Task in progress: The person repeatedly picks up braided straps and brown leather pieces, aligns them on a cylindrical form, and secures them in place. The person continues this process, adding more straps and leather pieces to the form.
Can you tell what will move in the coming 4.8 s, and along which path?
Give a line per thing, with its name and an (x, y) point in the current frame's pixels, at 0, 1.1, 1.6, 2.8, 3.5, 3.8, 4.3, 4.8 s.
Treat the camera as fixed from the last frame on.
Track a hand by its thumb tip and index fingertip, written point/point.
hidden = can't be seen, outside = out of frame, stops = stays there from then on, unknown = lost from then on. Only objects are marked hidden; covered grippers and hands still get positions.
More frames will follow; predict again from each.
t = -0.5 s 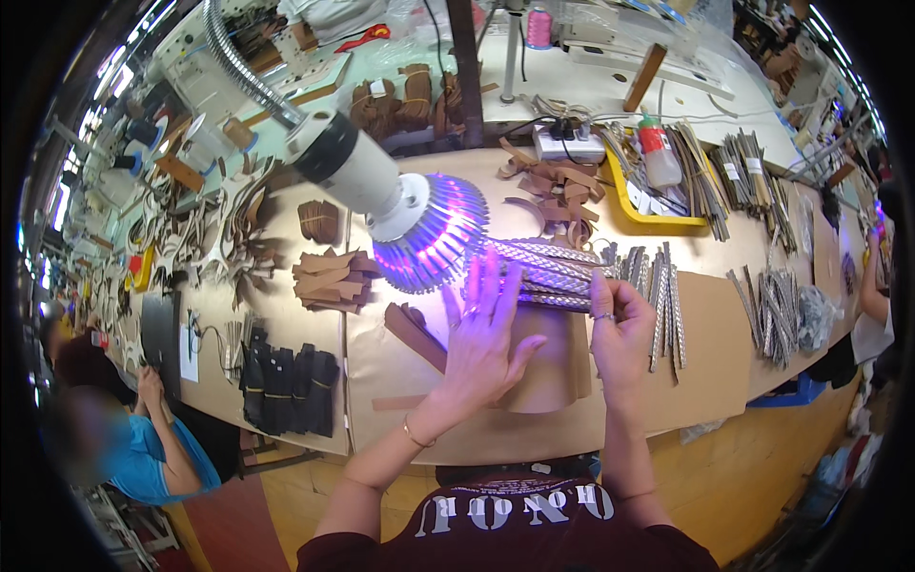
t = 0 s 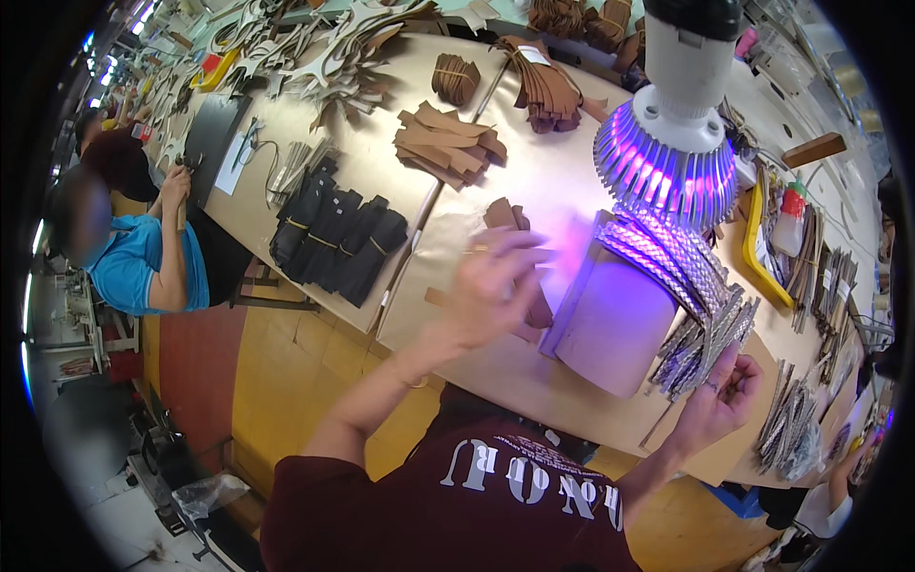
brown leather strip: hidden (584, 367) (605, 368) (612, 381) (624, 321) stops
tan leather strip: hidden hidden hidden hidden (505, 337) (465, 288) (481, 288) (481, 288)
silver braided strap: hidden hidden hidden hidden (712, 340) (718, 358) (688, 323) (640, 271)
left hand: (541, 280)/(547, 255) (573, 365)/(575, 378) (588, 366)/(600, 367) (591, 352)/(580, 352) (549, 277)/(547, 248) (495, 265)/(485, 224) (629, 337)/(654, 286) (610, 233)/(614, 205)
right hand: (731, 345)/(730, 359) (572, 387)/(604, 362) (596, 380)/(626, 362) (614, 394)/(649, 332) (701, 363)/(709, 363) (713, 386)/(718, 389) (726, 382)/(735, 384) (693, 309)/(715, 303)

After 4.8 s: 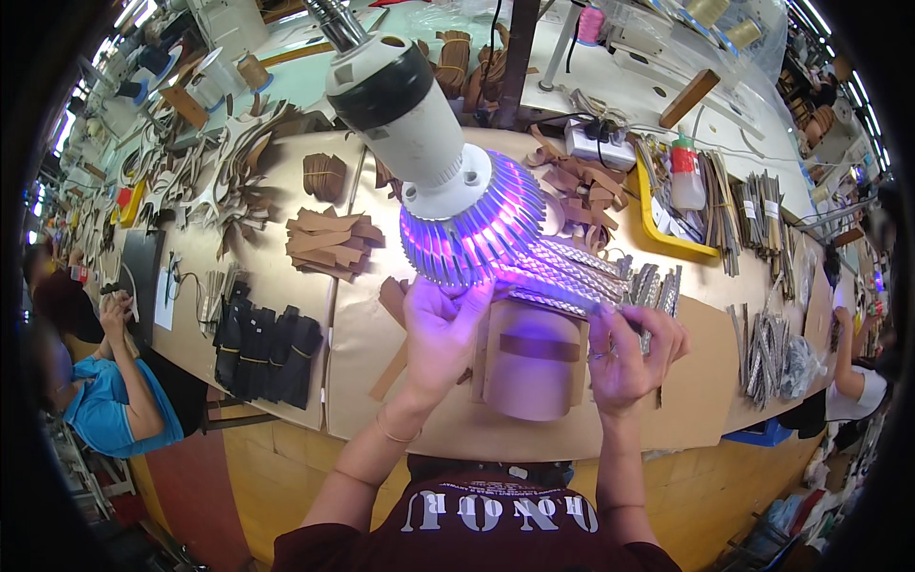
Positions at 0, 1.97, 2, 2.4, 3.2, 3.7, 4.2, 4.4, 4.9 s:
silver braided strap: (536, 296) (701, 333) stops
silver braided strap: hidden (628, 337) (613, 334) (536, 313) (559, 305) (535, 334) (612, 294) (616, 307) (556, 337)
left hand: (481, 280)/(480, 251) (529, 361)/(533, 325) (532, 351)/(533, 312) (414, 253)/(420, 235) (518, 284)/(529, 278) (492, 269)/(486, 239) (513, 313)/(533, 309) (528, 329)/(548, 333) (518, 348)/(535, 342)
right hand: (593, 315)/(609, 302) (628, 367)/(643, 335) (610, 369)/(626, 329) (563, 359)/(587, 277) (570, 334)/(576, 324) (525, 334)/(522, 343) (594, 290)/(598, 280) (603, 304)/(613, 292) (560, 358)/(577, 344)

